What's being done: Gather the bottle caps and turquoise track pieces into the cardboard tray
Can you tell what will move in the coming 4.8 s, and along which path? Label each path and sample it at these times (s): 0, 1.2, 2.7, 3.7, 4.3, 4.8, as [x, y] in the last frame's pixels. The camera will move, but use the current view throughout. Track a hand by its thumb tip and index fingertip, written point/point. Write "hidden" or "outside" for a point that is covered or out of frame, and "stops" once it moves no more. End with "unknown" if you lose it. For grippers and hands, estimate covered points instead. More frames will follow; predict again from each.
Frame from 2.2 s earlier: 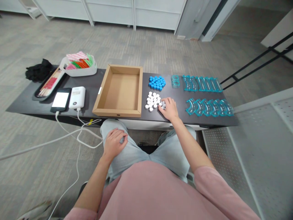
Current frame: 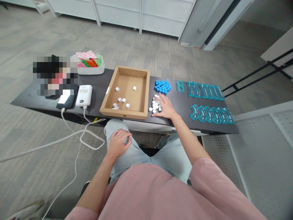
handful of white bottle caps: [157, 105] [167, 108] [153, 99] [130, 96] stops
handful of white bottle caps: [153, 108] [153, 108] [153, 108] [153, 108] [155, 108] [162, 106]
right hand: [152, 116]/[154, 97] [163, 109]/[162, 106] [147, 97]/[148, 98] [150, 115]/[152, 96] [150, 108]/[152, 106] [158, 106]/[160, 106]

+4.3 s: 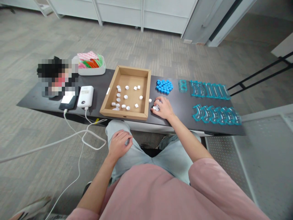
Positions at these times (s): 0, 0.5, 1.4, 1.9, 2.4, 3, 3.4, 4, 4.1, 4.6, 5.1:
handful of white bottle caps: [156, 108] [164, 107] [127, 99] [127, 99] [127, 99] hidden hidden hidden hidden hidden hidden
few white bottle caps: hidden hidden [158, 110] [151, 101] [152, 100] [145, 82] hidden hidden hidden hidden hidden
handful of blue bottle caps: [166, 89] [166, 89] [166, 89] [166, 89] [166, 89] [166, 89] [166, 89] [162, 98] [162, 100] [163, 100] [163, 98]
right hand: [152, 109]/[153, 106] [160, 107]/[162, 106] [149, 95]/[147, 95] [149, 110]/[149, 99] [151, 101]/[150, 101] [144, 83]/[142, 81] [160, 93]/[166, 84] [158, 100]/[159, 96] [158, 101]/[159, 98] [158, 101]/[159, 99] [159, 99]/[161, 97]

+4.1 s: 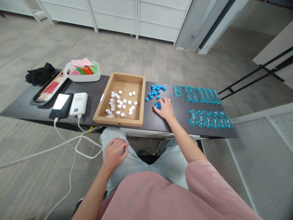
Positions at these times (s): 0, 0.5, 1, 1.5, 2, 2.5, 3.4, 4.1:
handful of blue bottle caps: [158, 106] [158, 105] [159, 103] [126, 97] [122, 103] stops
handful of blue bottle caps: [152, 94] [152, 94] [152, 94] [152, 94] [152, 94] [150, 97] [152, 108] [153, 98]
right hand: [154, 106]/[155, 103] [154, 106]/[155, 104] [155, 104]/[157, 102] [123, 99]/[124, 95] [152, 100]/[152, 95] [146, 103]/[152, 90] [150, 109]/[151, 104] [148, 97]/[153, 97]

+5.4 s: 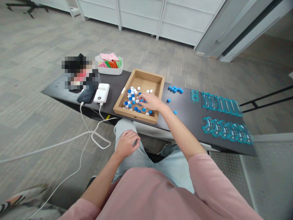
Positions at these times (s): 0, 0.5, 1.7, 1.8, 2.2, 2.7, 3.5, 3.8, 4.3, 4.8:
handful of blue bottle caps: [139, 102] [133, 102] [139, 103] [139, 103] [139, 103] hidden hidden hidden hidden hidden
few blue bottle caps: [175, 112] [175, 112] [166, 98] [156, 98] [147, 95] [141, 98] hidden hidden hidden hidden
right hand: [139, 103]/[137, 101] [130, 97]/[129, 92] [162, 96]/[159, 96] [152, 95]/[151, 94] [146, 97]/[147, 97] [140, 94]/[141, 92] [144, 101]/[142, 96] [128, 106]/[125, 102] [157, 91]/[154, 87] [166, 91]/[170, 85]

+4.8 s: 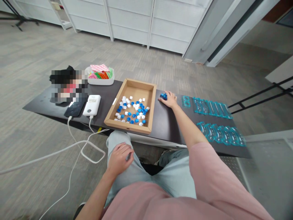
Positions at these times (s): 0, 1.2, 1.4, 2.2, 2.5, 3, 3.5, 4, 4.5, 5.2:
handful of blue bottle caps: [164, 96] [130, 111] [134, 112] [133, 115] stops
curved turquoise track piece: [202, 128] [202, 128] [202, 128] [202, 128] [197, 126] [179, 126] [171, 121] [170, 115] [170, 115] [167, 122]
pair of curved turquoise track pieces: [215, 133] [215, 133] [215, 133] [211, 130] [210, 130] [192, 126] [182, 120] [175, 113] [180, 108] [177, 122]
left hand: [130, 152]/[135, 154] [130, 152]/[135, 155] [131, 152]/[135, 155] [129, 152]/[133, 154] [129, 152]/[133, 153] [131, 151]/[134, 154] [132, 151]/[135, 154] [131, 152]/[137, 155] [131, 151]/[137, 153] [173, 135]/[176, 129]
right hand: [159, 98]/[163, 92] [127, 112]/[123, 106] [133, 114]/[131, 109] [196, 125]/[199, 118] [196, 131]/[199, 125] [184, 127]/[184, 123] [178, 122]/[176, 119] [178, 115]/[173, 113] [182, 111]/[180, 112] [180, 123]/[180, 126]

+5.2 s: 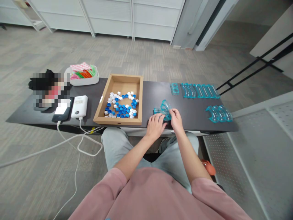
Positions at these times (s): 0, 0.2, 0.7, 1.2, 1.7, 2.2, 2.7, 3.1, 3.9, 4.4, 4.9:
curved turquoise track piece: [158, 112] [159, 112] [162, 110] [126, 98] [121, 95] stops
pair of curved turquoise track pieces: [166, 109] [167, 109] [174, 102] [125, 80] [123, 85] [129, 86] stops
pair of curved turquoise track pieces: [216, 114] [216, 114] [216, 114] [216, 114] [216, 114] [215, 111] [210, 112] [188, 114] [161, 104] [125, 111] [131, 112]
curved turquoise track piece: [227, 114] [227, 114] [227, 114] [227, 114] [227, 114] [226, 112] [226, 111] [204, 110] [189, 106] stops
left hand: [164, 122]/[167, 116] [164, 122]/[169, 121] [162, 121]/[169, 120] [125, 104]/[124, 103] [121, 107]/[124, 106] [128, 120]/[131, 117] [132, 123]/[133, 119] [139, 136]/[143, 135] [154, 151]/[154, 149] [154, 149]/[155, 148] [155, 149]/[154, 147]
right hand: [169, 109]/[170, 113] [170, 111]/[171, 114] [176, 104]/[177, 107] [131, 80]/[130, 83] [120, 85]/[123, 89] [209, 105]/[210, 102] [207, 116]/[212, 111] [187, 119]/[190, 114] [161, 110]/[162, 100] [124, 115]/[125, 106] [131, 113]/[130, 102]

